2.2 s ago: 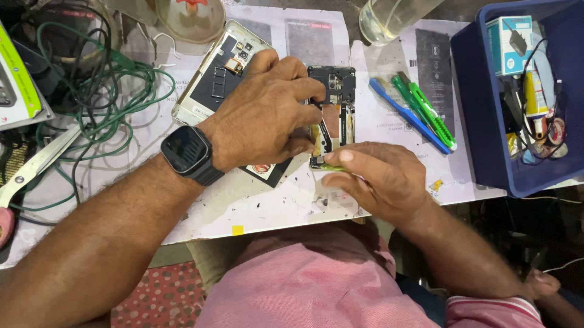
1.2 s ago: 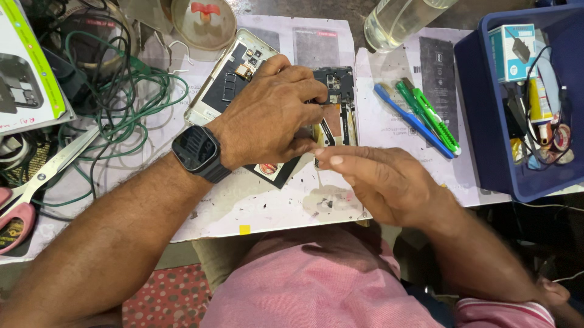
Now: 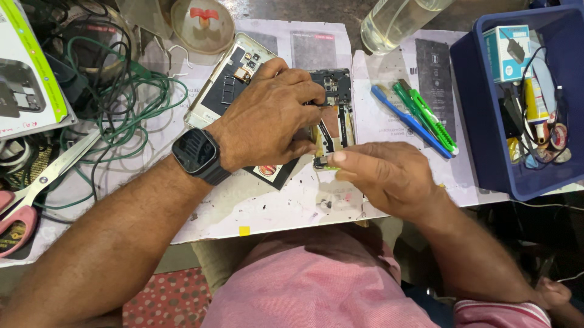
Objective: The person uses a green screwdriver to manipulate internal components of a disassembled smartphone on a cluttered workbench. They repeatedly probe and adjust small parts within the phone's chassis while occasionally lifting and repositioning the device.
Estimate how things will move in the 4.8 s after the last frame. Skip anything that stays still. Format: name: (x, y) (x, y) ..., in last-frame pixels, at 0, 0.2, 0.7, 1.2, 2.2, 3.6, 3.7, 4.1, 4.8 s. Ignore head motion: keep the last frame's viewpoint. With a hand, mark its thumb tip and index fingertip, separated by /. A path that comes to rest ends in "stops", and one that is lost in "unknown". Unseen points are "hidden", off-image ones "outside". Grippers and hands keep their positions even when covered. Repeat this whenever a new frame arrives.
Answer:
right hand: (337, 174)/(338, 152) (343, 167)/(341, 143) (337, 167)/(341, 142) (334, 177)/(337, 149) (337, 174)/(342, 146) (341, 174)/(333, 151) (338, 172)/(332, 153) (333, 170)/(323, 154) (327, 179)/(324, 158)

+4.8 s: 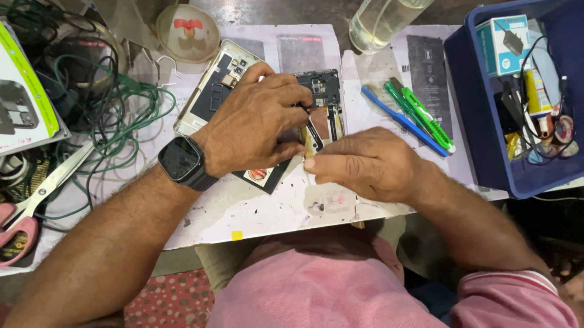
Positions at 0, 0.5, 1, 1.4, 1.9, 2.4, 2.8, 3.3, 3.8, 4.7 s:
green precision screwdriver: hidden hidden hidden hidden hidden (336, 161) (334, 164) (356, 143) (269, 78) (308, 70)
left hand: (299, 152)/(302, 126) (296, 144)/(301, 123) (309, 145)/(312, 127) (307, 145)/(312, 126) (307, 148)/(311, 126) (306, 151)/(307, 126) (302, 149)/(306, 124) (313, 109)/(309, 87) outside (256, 45)/(261, 32)
right hand: (316, 182)/(309, 162) (330, 167)/(310, 150) (333, 173)/(330, 142) (328, 167)/(317, 145) (328, 173)/(318, 149) (333, 169)/(324, 146) (329, 168)/(321, 143) (348, 150)/(348, 111) (260, 81)/(252, 34) (302, 70)/(310, 13)

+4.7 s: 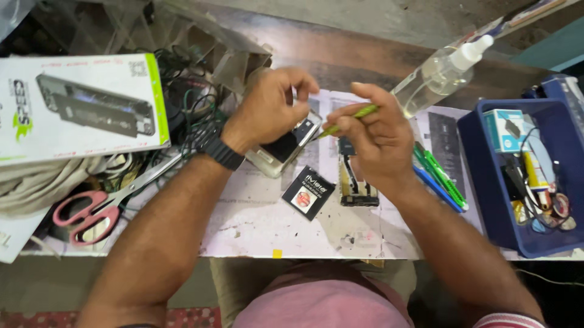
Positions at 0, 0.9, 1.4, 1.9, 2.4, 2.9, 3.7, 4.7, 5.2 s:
green precision screwdriver: (347, 121) (389, 114) (396, 120) (390, 122) (390, 124) (400, 179) (393, 194) stops
left hand: (306, 101)/(312, 94) (336, 138)/(334, 135) (336, 142)/(327, 140) (336, 144)/(327, 141) (336, 143)/(328, 141) (322, 179)/(332, 162) (320, 190)/(322, 178) stops
right hand: (342, 121)/(354, 87) (398, 108)/(415, 79) (399, 119)/(421, 88) (393, 121)/(415, 90) (389, 124)/(412, 94) (399, 182)/(424, 158) (389, 198)/(410, 176) (371, 205)/(392, 174) (390, 200)/(391, 175)

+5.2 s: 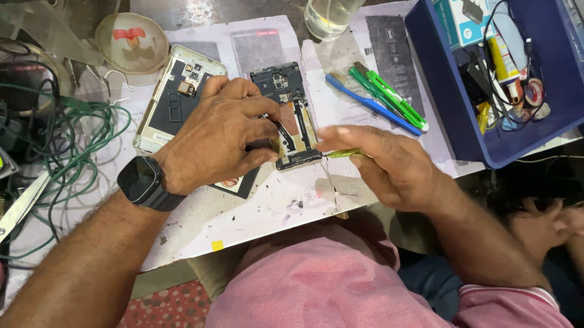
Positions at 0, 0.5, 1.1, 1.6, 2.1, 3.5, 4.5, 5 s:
right hand: (354, 158)/(344, 134) (337, 162)/(341, 137) (342, 156)/(343, 132) (351, 162)/(350, 136) (342, 159)/(340, 134) (338, 156)/(338, 128) (335, 158)/(341, 135) (342, 165)/(341, 143)

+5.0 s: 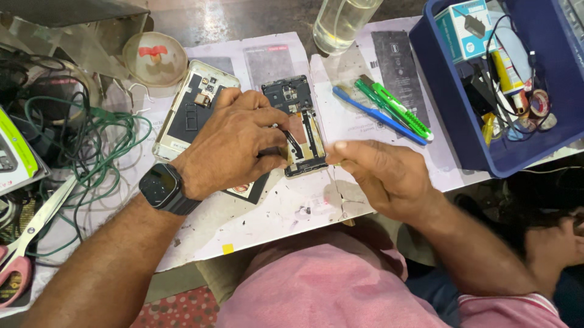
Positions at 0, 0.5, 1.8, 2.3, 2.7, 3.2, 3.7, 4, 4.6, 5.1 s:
green precision screwdriver: (347, 160) (355, 153) (352, 152) (376, 119) (371, 95) (342, 72) (252, 78) (253, 78) (253, 74) (255, 69)
left hand: (283, 167)/(280, 153) (284, 167)/(281, 152) (282, 165)/(279, 153) (269, 123)/(259, 110) (214, 57)/(196, 81) (204, 53)/(188, 65) (130, 11)/(152, 45) (126, 17)/(151, 54) (155, 21)/(162, 55) (162, 23)/(169, 52)
right hand: (346, 169)/(345, 147) (341, 157)/(346, 128) (346, 162)/(351, 133) (373, 122)/(397, 76) (362, 97)/(364, 71) (321, 88)/(316, 81) (256, 84)/(251, 68) (255, 79)/(249, 48) (252, 74)/(247, 40) (254, 70)/(249, 35)

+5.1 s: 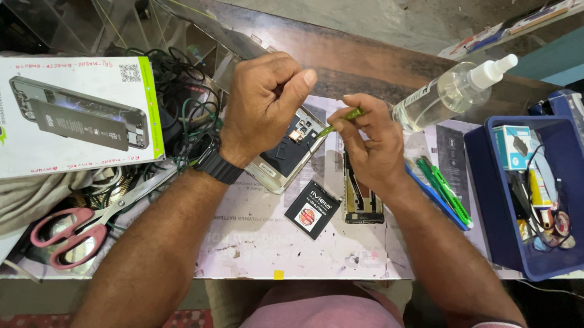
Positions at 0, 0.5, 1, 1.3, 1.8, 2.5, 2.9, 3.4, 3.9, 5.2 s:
green precision screwdriver: (341, 121) (393, 125) (396, 126) (403, 131) (400, 133) (401, 134) (409, 137) (415, 144) (423, 149) (353, 134)
left hand: (314, 73)/(298, 90) (329, 148)/(332, 137) (334, 153)/(332, 147) (336, 152)/(332, 148) (338, 155)/(334, 151) (340, 156)/(332, 153) (337, 161)/(337, 142) (338, 184)/(349, 147) (341, 171)/(344, 157) (314, 137)/(319, 124)
right hand: (337, 122)/(350, 98) (401, 125)/(422, 100) (399, 125)/(420, 99) (411, 131)/(435, 110) (407, 134)/(431, 113) (406, 132)/(433, 113) (412, 139)/(440, 120) (414, 145)/(443, 128) (423, 150)/(454, 131) (358, 135)/(368, 126)

